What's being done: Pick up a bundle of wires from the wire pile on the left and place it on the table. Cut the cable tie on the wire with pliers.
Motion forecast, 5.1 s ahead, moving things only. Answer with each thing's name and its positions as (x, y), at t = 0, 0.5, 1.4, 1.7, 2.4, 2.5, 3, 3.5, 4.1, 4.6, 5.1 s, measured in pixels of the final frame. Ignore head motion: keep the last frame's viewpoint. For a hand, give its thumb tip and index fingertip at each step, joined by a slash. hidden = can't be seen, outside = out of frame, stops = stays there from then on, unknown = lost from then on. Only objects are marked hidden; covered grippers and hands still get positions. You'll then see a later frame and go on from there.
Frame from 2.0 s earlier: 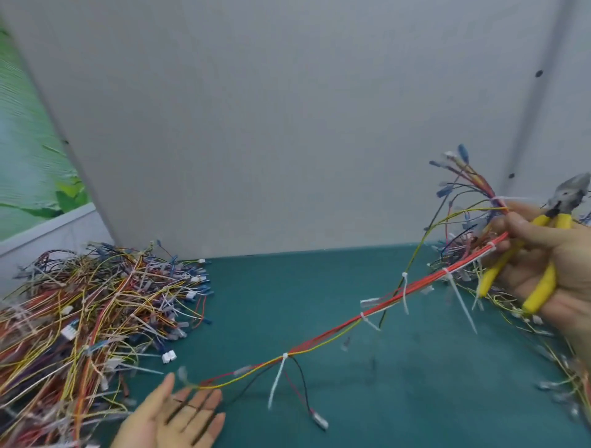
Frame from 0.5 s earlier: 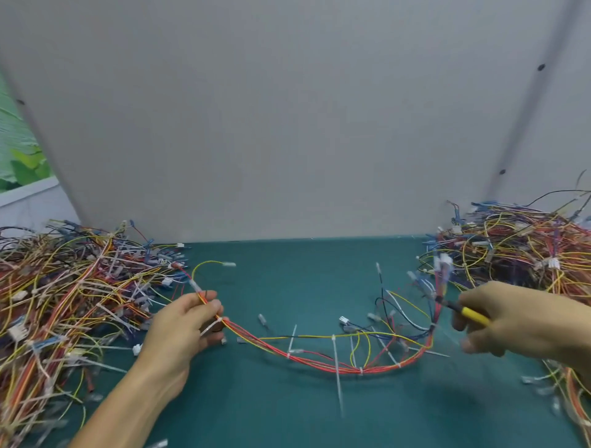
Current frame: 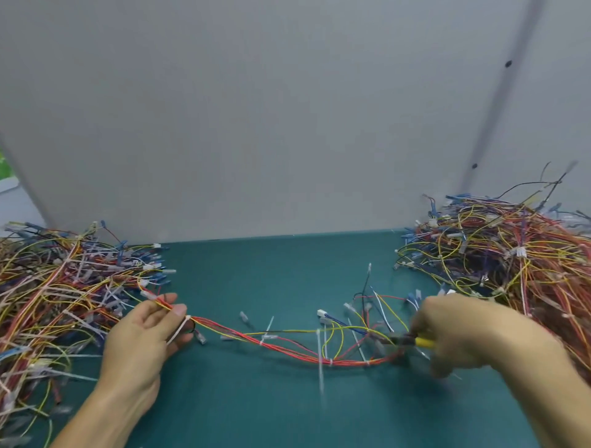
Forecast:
multicolored wire harness: (319, 361) (324, 359) (313, 295) (312, 346) (304, 351) (304, 352) (300, 388) (293, 381) (271, 397) stops
yellow-handled cutting pliers: (420, 342) (546, 396) (454, 258) (416, 295) (342, 283) (330, 284) (307, 260) (417, 328) (448, 335) (421, 329) (404, 351)
left hand: (183, 305)/(179, 296) (174, 303)/(168, 297) (181, 288)/(167, 293) (205, 333)/(177, 331) (197, 325)/(203, 318) (197, 325)/(205, 319) (224, 331)/(243, 296) (214, 329)/(221, 310) (213, 316)/(207, 309) (204, 312)/(184, 307) (210, 334)/(210, 327)
right hand: (432, 367)/(416, 340) (493, 395)/(485, 365) (423, 280)/(429, 283) (398, 317)/(412, 311) (338, 285)/(346, 285) (325, 284)/(336, 286) (294, 270)/(308, 272) (407, 342)/(416, 342) (409, 312)/(418, 334) (413, 342)/(410, 319) (393, 356)/(397, 338)

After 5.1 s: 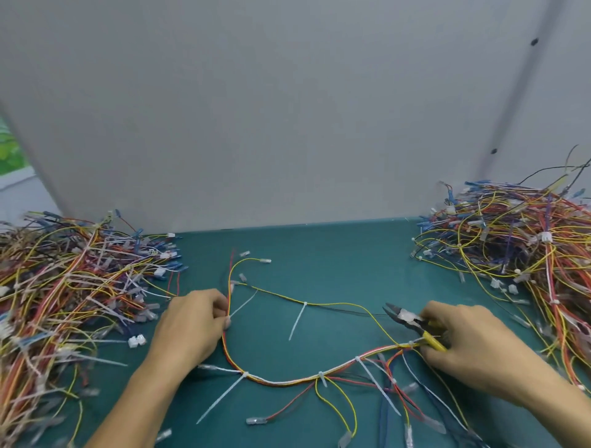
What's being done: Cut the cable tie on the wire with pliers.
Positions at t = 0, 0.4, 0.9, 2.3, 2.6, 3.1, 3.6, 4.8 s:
multicolored wire harness: (295, 381) (297, 379) (305, 379) (285, 373) (284, 373) (285, 372) (320, 369) (274, 363)
yellow-handled cutting pliers: (427, 335) (434, 341) (467, 324) (471, 369) (466, 366) (467, 366) (471, 358) (449, 402)
bunch of white cable tie tails: hidden hidden hidden hidden hidden hidden (368, 288) (381, 356)
left hand: (229, 320)/(229, 313) (238, 303)/(235, 297) (344, 303)/(345, 290) (414, 337)/(420, 341) (414, 337)/(420, 342) (414, 337)/(419, 343) (369, 291)/(378, 303) (401, 370)/(398, 377)
right hand: (415, 341)/(419, 324) (421, 349)/(420, 332) (441, 327)/(433, 311) (479, 374)/(455, 351) (476, 369)/(453, 349) (481, 368)/(465, 353) (470, 360)/(458, 336) (455, 425)/(462, 405)

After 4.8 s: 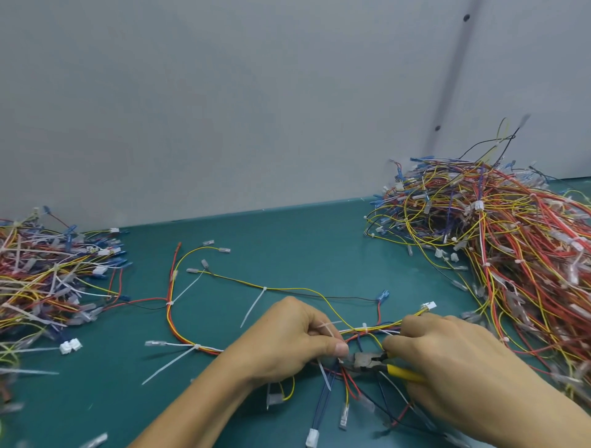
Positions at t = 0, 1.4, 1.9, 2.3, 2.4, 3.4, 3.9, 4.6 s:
multicolored wire harness: (220, 352) (220, 356) (213, 354) (212, 354) (212, 354) (210, 354) (262, 354) (262, 354)
yellow-handled cutting pliers: (391, 368) (350, 317) (362, 325) (357, 334) (358, 333) (355, 326) (354, 321) (328, 333)
bunch of white cable tie tails: (328, 333) (303, 342) (289, 318) (288, 317) (289, 317) (291, 315) (274, 293) (233, 333)
left hand: (346, 344)/(344, 350) (327, 363)/(317, 334) (305, 321)/(301, 330) (302, 319)/(300, 327) (302, 318)/(300, 327) (302, 315)/(302, 324) (283, 308)/(276, 315) (256, 349)/(257, 340)
right hand: (396, 388)/(402, 369) (362, 322)/(341, 297) (372, 328)/(346, 300) (372, 337)/(350, 318) (383, 348)/(359, 330) (373, 323)/(360, 319) (372, 330)/(359, 314) (342, 327)/(324, 316)

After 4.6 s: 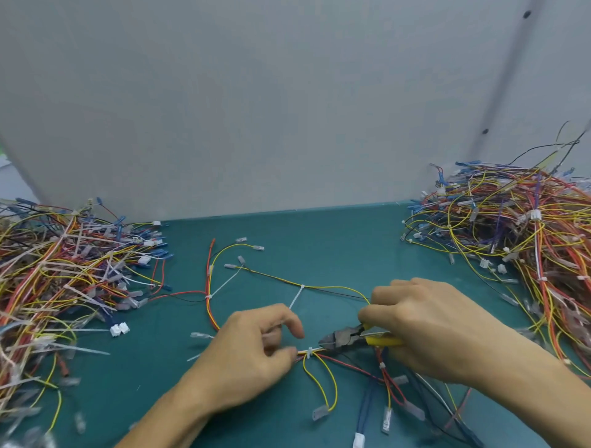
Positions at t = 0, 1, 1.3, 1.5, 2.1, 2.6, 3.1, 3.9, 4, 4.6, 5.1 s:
multicolored wire harness: (301, 353) (297, 351) (297, 351) (298, 352) (285, 352) (285, 352) (283, 343) (281, 340) (281, 340) (276, 342) (276, 342)
yellow-handled cutting pliers: (369, 338) (361, 347) (357, 349) (357, 348) (357, 350) (326, 352) (285, 341) (284, 335) (284, 335) (283, 341) (280, 333)
bunch of white cable tie tails: (275, 330) (287, 313) (286, 314) (287, 313) (251, 284) (194, 300) (219, 320) (223, 309) (223, 309) (192, 278) (192, 241)
left hand: (297, 347)/(299, 339) (306, 326)/(299, 338) (305, 327)/(300, 337) (305, 325)/(300, 337) (262, 301)/(254, 299) (214, 324)/(215, 315) (235, 355)/(242, 332) (240, 317)/(238, 328) (240, 317)/(237, 329) (208, 293)/(201, 299) (206, 254)/(210, 246)
right hand: (384, 332)/(365, 320) (391, 360)/(382, 350) (394, 364)/(384, 352) (396, 363)/(386, 353) (387, 366)/(382, 355) (341, 364)/(339, 353) (328, 360)/(315, 347) (337, 363)/(310, 339) (340, 367)/(311, 339) (314, 366)/(313, 352) (270, 332)/(291, 323)

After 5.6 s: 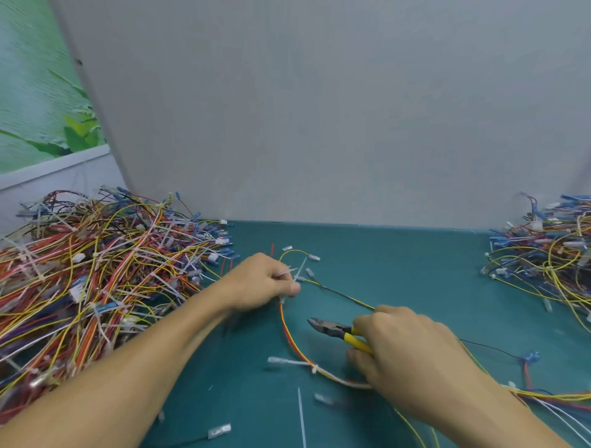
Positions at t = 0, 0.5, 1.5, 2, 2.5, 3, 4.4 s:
multicolored wire harness: (356, 385) (386, 426) (356, 415) (344, 408) (393, 425) (393, 425) (393, 410)
yellow-handled cutting pliers: (349, 337) (330, 345) (321, 345) (319, 345) (434, 310) (443, 319) (451, 337)
bunch of white cable tie tails: (286, 272) (285, 289) (284, 290) (279, 282) (310, 271) (372, 307) (375, 310)
left hand: (299, 288)/(289, 297) (306, 313)/(296, 317) (305, 312)/(294, 318) (298, 304)/(288, 310) (318, 274)/(324, 274) (387, 340)/(388, 302) (393, 309)/(374, 325)
right hand: (344, 335)/(362, 340) (326, 346)/(350, 355) (331, 344)/(332, 352) (334, 346)/(332, 349) (423, 316)/(453, 335) (435, 323)/(450, 331) (455, 342)/(476, 339)

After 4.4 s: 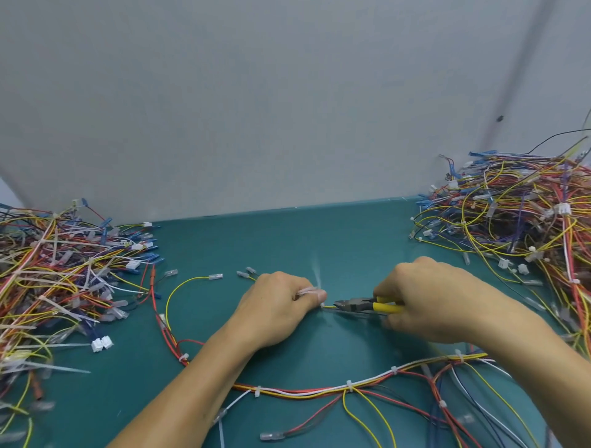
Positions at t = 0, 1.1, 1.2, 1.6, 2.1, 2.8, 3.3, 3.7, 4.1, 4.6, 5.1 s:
multicolored wire harness: (323, 391) (324, 391) (324, 391) (323, 391) (320, 392) (320, 392) (320, 392) (320, 392) (320, 392) (318, 389) (319, 402)
yellow-handled cutting pliers: (377, 306) (365, 311) (364, 311) (362, 311) (365, 311) (369, 293) (367, 298) (393, 304) (422, 311) (464, 322) (441, 282)
bunch of white cable tie tails: (309, 291) (308, 290) (307, 290) (309, 288) (295, 273) outside outside outside outside outside hidden
left hand: (322, 288)/(307, 307) (319, 286)/(304, 307) (320, 287)/(301, 308) (323, 290)/(322, 297) (308, 279)/(304, 293) (190, 443)/outside outside unknown
right hand: (380, 310)/(398, 304) (368, 313)/(382, 309) (370, 312)/(388, 311) (378, 308)/(378, 307) (381, 308)/(382, 307) (381, 292)/(374, 283) (379, 297)/(372, 289) unknown

